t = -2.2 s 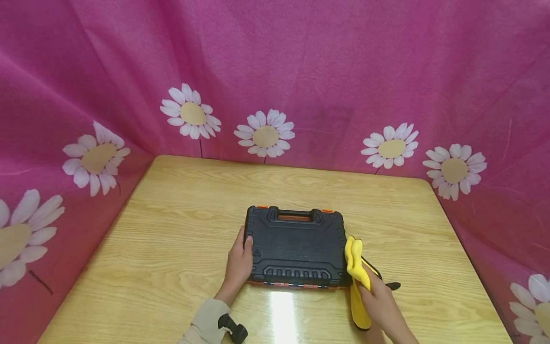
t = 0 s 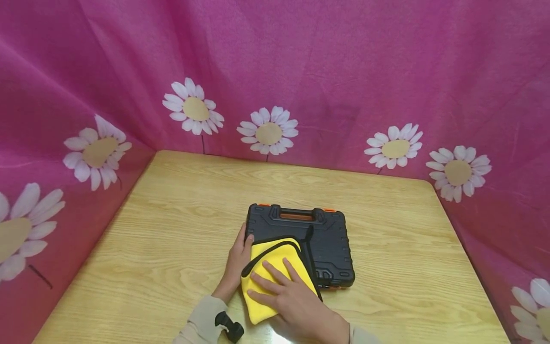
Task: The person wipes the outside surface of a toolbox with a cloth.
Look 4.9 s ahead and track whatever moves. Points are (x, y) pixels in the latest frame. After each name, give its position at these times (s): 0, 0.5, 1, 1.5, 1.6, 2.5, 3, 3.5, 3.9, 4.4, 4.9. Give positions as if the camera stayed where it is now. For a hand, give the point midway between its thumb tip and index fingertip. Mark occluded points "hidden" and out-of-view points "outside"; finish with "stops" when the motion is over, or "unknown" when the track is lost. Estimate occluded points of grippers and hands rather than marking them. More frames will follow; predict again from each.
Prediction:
yellow cloth with black trim: (278, 279) (276, 281) (281, 282) (297, 283) (301, 284) (334, 281) (346, 281) (356, 281) (361, 280) (381, 275) (381, 249)
right hand: (263, 298) (262, 300) (271, 300) (286, 300) (290, 300) (329, 299) (338, 297) (348, 296) (355, 288) (380, 263) (391, 235)

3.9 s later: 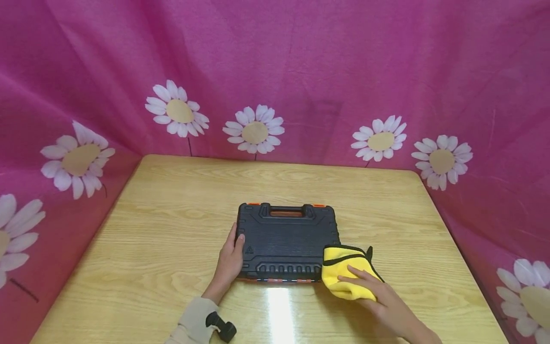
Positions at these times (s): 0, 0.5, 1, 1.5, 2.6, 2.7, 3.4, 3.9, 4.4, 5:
yellow cloth with black trim: (351, 272) (370, 267) (368, 240) (364, 231) (328, 238) (328, 238) (303, 232) (297, 233) (264, 220) (222, 202)
left hand: (243, 226) (244, 225) (244, 226) (244, 225) (315, 229) (315, 230) (300, 226) (293, 225) (259, 210) (220, 196)
right hand: (345, 281) (368, 254) (378, 227) (374, 216) (349, 221) (347, 222) (335, 218) (333, 220) stops

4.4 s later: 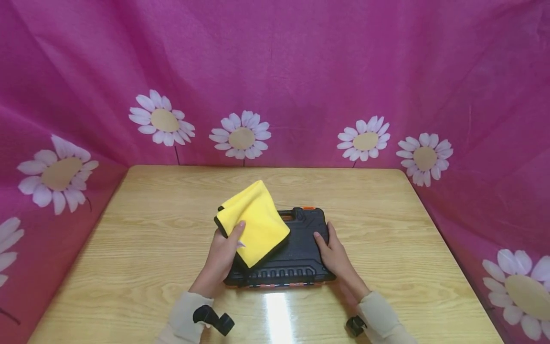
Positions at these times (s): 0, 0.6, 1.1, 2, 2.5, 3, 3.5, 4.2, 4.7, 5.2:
yellow cloth with black trim: (253, 225) (210, 209) (200, 204) (224, 215) (225, 216) (221, 223) (220, 230) (218, 240) (218, 248) (216, 257)
left hand: (248, 215) (208, 203) (205, 204) (230, 211) (231, 215) (229, 224) (228, 231) (228, 240) (228, 248) (226, 256)

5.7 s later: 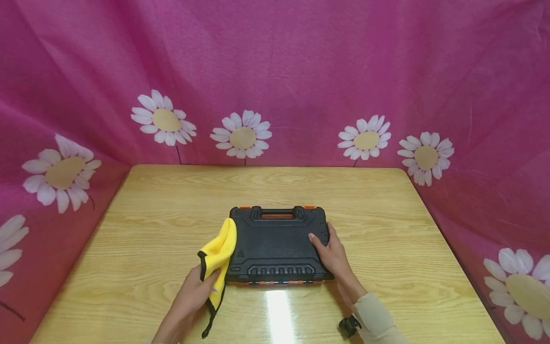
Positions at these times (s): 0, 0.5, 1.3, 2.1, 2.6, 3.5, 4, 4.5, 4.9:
yellow cloth with black trim: (217, 260) (215, 254) (220, 232) (268, 250) (279, 251) (337, 224) (372, 224) (395, 222) (366, 235)
left hand: (226, 261) (224, 248) (226, 226) (268, 241) (270, 245) (260, 239) (258, 238) (259, 238) (270, 230)
right hand: (322, 225) (321, 226) (321, 224) (292, 222) (297, 235) (348, 218) (383, 215) (400, 219) (368, 235)

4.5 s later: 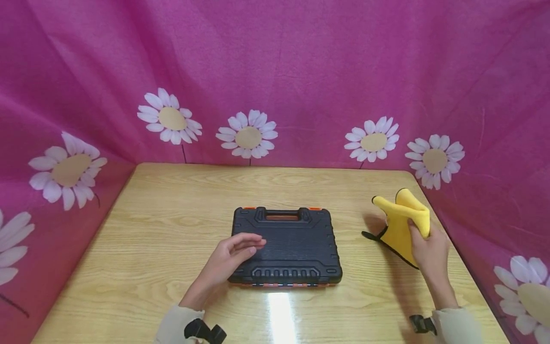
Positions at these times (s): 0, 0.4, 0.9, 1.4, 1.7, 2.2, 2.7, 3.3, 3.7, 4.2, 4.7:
black and orange plastic toolbox: (284, 247) (284, 247) (284, 247) (284, 247) (284, 247) (284, 247) (283, 239) (280, 225) (280, 213) (281, 210) (284, 216)
yellow cloth with black trim: (403, 226) (372, 238) (376, 250) stops
left hand: (264, 240) (275, 232) (291, 209) (292, 209) (291, 213) (288, 214) (288, 203) (288, 188) (287, 181) (289, 181) (295, 190)
right hand: (408, 223) (375, 239) (356, 255) stops

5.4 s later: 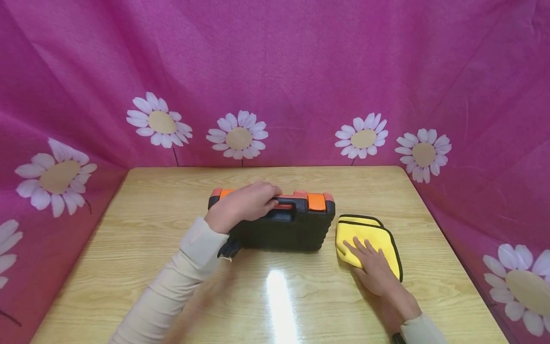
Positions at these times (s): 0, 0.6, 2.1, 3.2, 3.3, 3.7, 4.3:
black and orange plastic toolbox: (272, 222) (272, 236) (284, 247) stops
yellow cloth with black trim: (368, 246) (368, 246) (368, 246) (368, 246) (368, 246) (368, 244) (348, 230)
left hand: (282, 205) (283, 233) (296, 277) (272, 239) (262, 233) (241, 227) (238, 227)
right hand: (347, 250) (348, 250) (351, 246) (351, 246) (351, 246) (353, 245) (346, 222)

